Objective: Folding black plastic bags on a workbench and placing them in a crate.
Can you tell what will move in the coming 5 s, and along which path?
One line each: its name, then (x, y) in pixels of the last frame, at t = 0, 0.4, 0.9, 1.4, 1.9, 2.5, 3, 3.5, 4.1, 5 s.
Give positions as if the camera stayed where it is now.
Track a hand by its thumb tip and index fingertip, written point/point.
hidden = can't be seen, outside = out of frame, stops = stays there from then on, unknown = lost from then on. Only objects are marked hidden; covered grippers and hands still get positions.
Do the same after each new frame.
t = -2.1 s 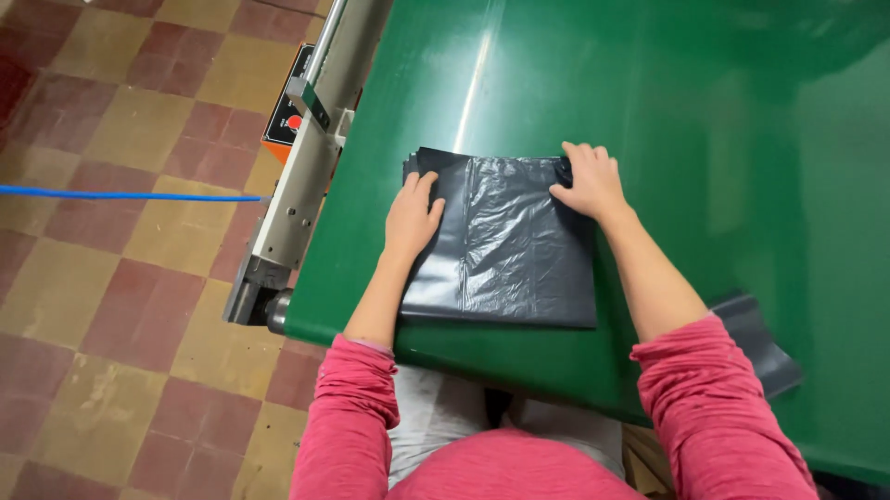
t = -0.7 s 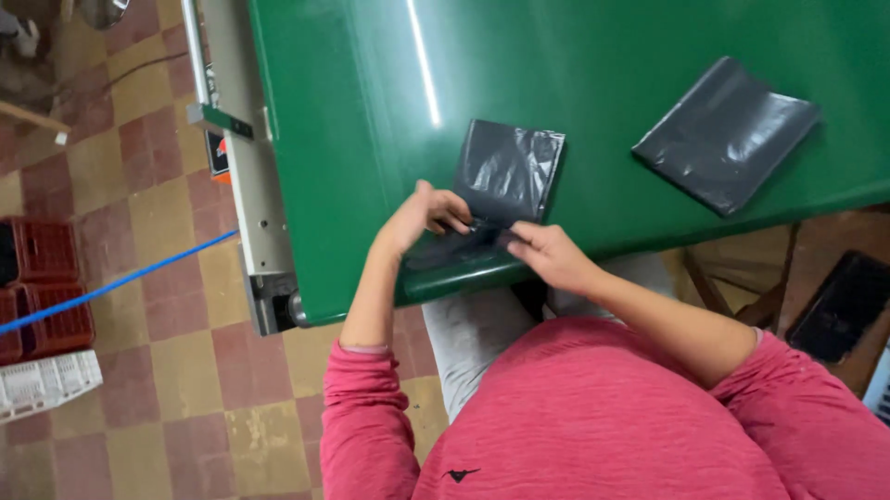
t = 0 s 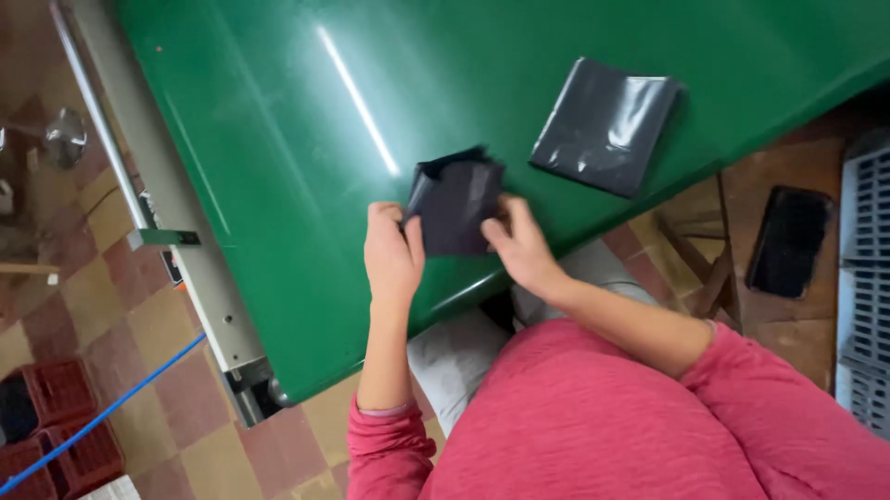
black plastic bag: (455, 206) (630, 113) (610, 150) outside outside outside outside hidden hidden hidden
black plastic bag: hidden hidden hidden hidden outside outside (664, 185) (587, 152) (589, 131) (610, 150)
left hand: (419, 212)/(404, 211) (590, 98)/(564, 94) (591, 129)/(579, 112) (731, 160)/(752, 117) (652, 207)/(644, 173) (641, 269)/(636, 208) (632, 268)/(650, 240) (490, 149)/(478, 150) (548, 138)/(517, 116) (540, 164)/(512, 142)
right hand: (490, 218)/(497, 194) (657, 122)/(712, 75) (638, 140)/(684, 48) outside outside (725, 225)/(718, 218) (836, 152)/(821, 150) (687, 105)/(711, 75) (596, 56)/(581, 12) (661, 149)/(657, 130)

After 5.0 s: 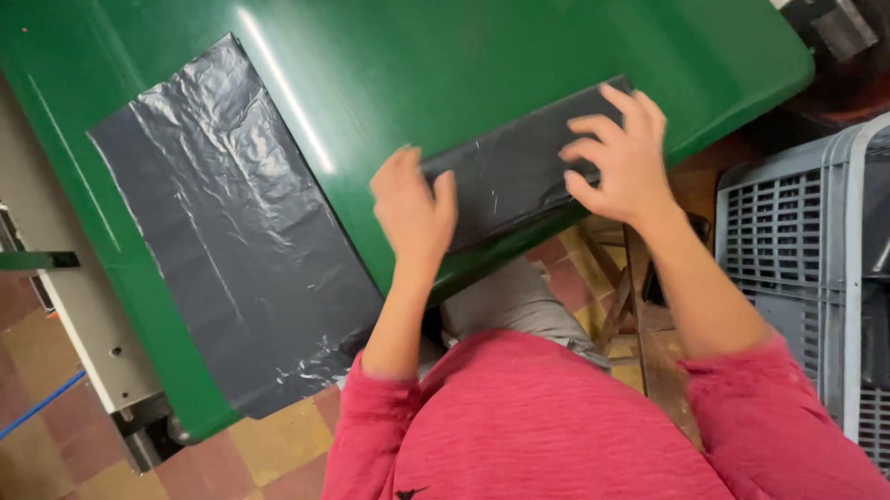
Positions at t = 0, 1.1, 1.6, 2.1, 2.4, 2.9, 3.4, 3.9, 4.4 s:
black plastic bag: (517, 169) (527, 181) (492, 218) stops
black plastic bag: (234, 229) (234, 229) (234, 229) (234, 229) (189, 296) (233, 314) (250, 296) (213, 298) (190, 306)
left hand: (451, 174)/(422, 148) (469, 158)/(472, 182) (458, 196)/(429, 189) (170, 407)/(191, 401) (188, 411)/(188, 407) (126, 355)/(138, 336) (185, 308)/(152, 291) (126, 314)/(190, 286) (178, 366)/(140, 350)
right hand: (568, 172)/(566, 152) (544, 225)/(529, 208) (556, 231)/(560, 225) (353, 324)/(346, 327) (355, 337)/(354, 326) (288, 216)/(283, 219) (273, 205)/(259, 173) (229, 221)/(215, 215) (306, 271)/(288, 271)

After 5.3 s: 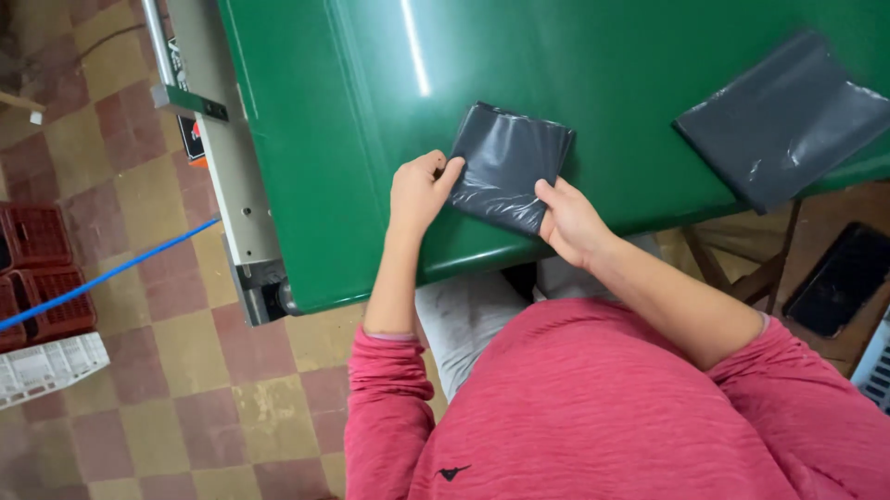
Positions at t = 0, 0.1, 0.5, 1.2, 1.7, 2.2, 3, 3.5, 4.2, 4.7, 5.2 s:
black plastic bag: (509, 168) (518, 168) (712, 166) (887, 82) outside outside outside outside hidden hidden hidden
black plastic bag: hidden hidden hidden hidden hidden outside outside (886, 99) (797, 45) outside (841, 84)
left hand: (460, 162)/(446, 178) (473, 155)/(453, 163) (615, 176)/(602, 167) (783, 74)/(753, 45) outside outside (782, 233)/(809, 184) (817, 262)/(840, 250) (708, 4)/outside (848, 111)/(867, 87) (720, 45)/(704, 34)
right hand: (540, 181)/(523, 172) (546, 181)/(527, 171) (673, 207)/(704, 168) (851, 110)/outside outside outside outside unknown

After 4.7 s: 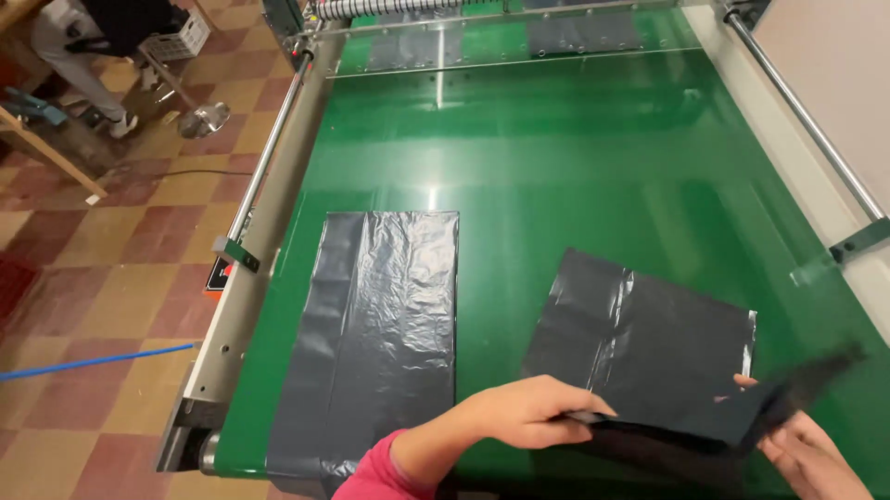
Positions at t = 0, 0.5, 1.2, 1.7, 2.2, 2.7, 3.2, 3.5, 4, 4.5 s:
black plastic bag: (654, 361) (623, 382) (602, 372) (601, 410) (601, 491) (567, 481) outside stops
black plastic bag: (373, 340) (373, 340) (373, 340) (373, 340) (373, 340) (373, 340) (373, 340) (184, 474) (292, 428) (307, 375)
left hand: (584, 429)/(604, 411) (547, 309)/(540, 293) (541, 311)/(523, 287) (485, 313)/(512, 317) (516, 483)/(506, 464) (537, 415)/(519, 394) outside outside (176, 412)/(217, 402) (272, 357)/(260, 336)
right hand: (777, 424)/(756, 399) (719, 388)/(719, 380) (659, 315)/(672, 291) (674, 460)/(670, 448) outside/(524, 469) (591, 491)/(596, 466) outside/(395, 471) outside (448, 399)/(426, 388) (393, 307)/(403, 281)

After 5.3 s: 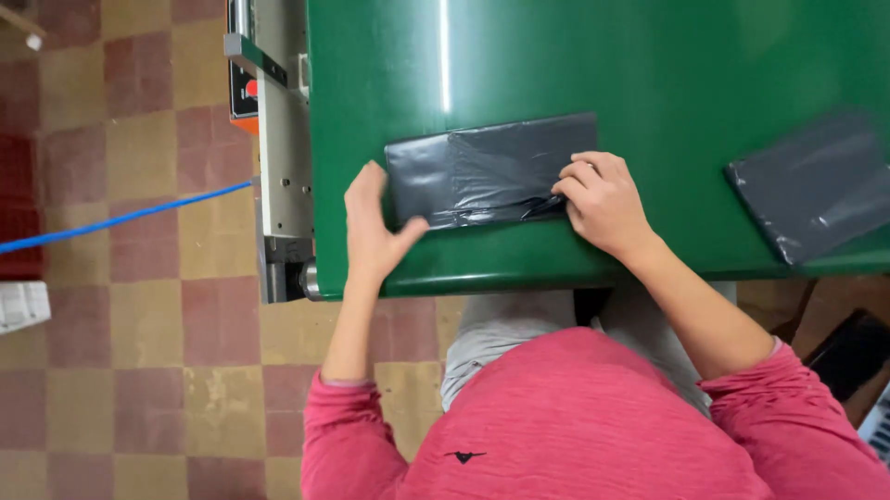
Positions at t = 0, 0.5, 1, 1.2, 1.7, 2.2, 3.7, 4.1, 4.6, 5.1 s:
black plastic bag: (489, 172) (528, 211) (556, 197) (673, 236) (855, 232) outside outside hidden hidden hidden
black plastic bag: hidden hidden hidden hidden hidden hidden outside (844, 260) (800, 171) (805, 172)
left hand: (410, 209)/(385, 172) (475, 212)/(486, 233) (535, 188)/(515, 182) (649, 238)/(629, 228) (851, 215)/(819, 184) outside (820, 348)/(840, 337) (795, 376)/(864, 365) (729, 117)/(710, 112) (747, 116)/(719, 88)
right hand: (570, 201)/(560, 191) (529, 266)/(520, 259) (580, 225)/(574, 213) (699, 265)/(741, 243) outside outside outside outside outside (876, 84)/outside

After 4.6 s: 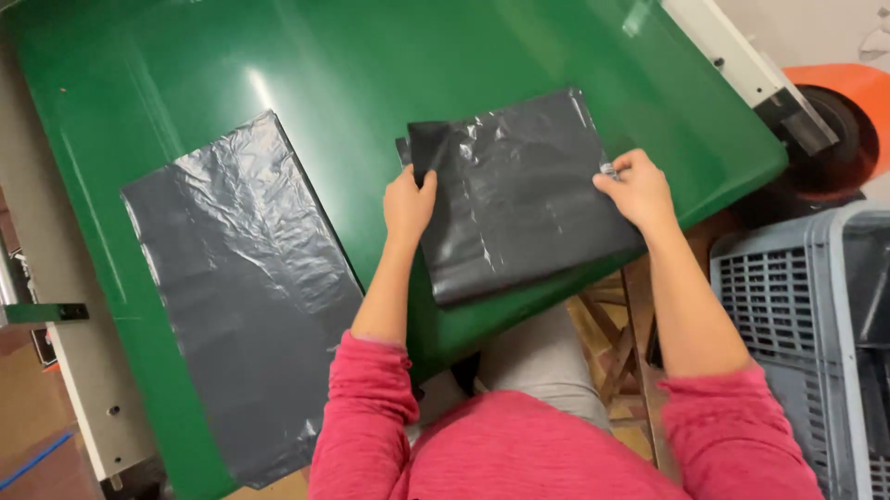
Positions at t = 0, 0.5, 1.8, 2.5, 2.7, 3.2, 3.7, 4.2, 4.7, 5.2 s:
black plastic bag: (517, 194) (516, 198) (511, 195) (509, 223) (503, 221) (527, 233) stops
black plastic bag: (243, 299) (243, 299) (243, 299) (243, 299) (243, 299) (243, 299) (255, 269) (312, 231) (316, 239) (298, 234)
left hand: (434, 170)/(424, 168) (443, 166)/(415, 150) (486, 240)/(451, 184) (462, 202)/(465, 211) (463, 207)/(449, 208) (258, 373)/(243, 408) (170, 431)/(173, 438) (183, 239)/(189, 228) (227, 233)/(202, 213) (144, 224)/(221, 218)
right hand: (598, 181)/(618, 168) (529, 122)/(520, 82) (513, 196)/(532, 153) (520, 248)/(514, 243) (521, 239)/(510, 226) (410, 318)/(406, 305) (374, 360)/(373, 344) (357, 157)/(347, 167) (327, 174)/(326, 146) (308, 184)/(298, 172)

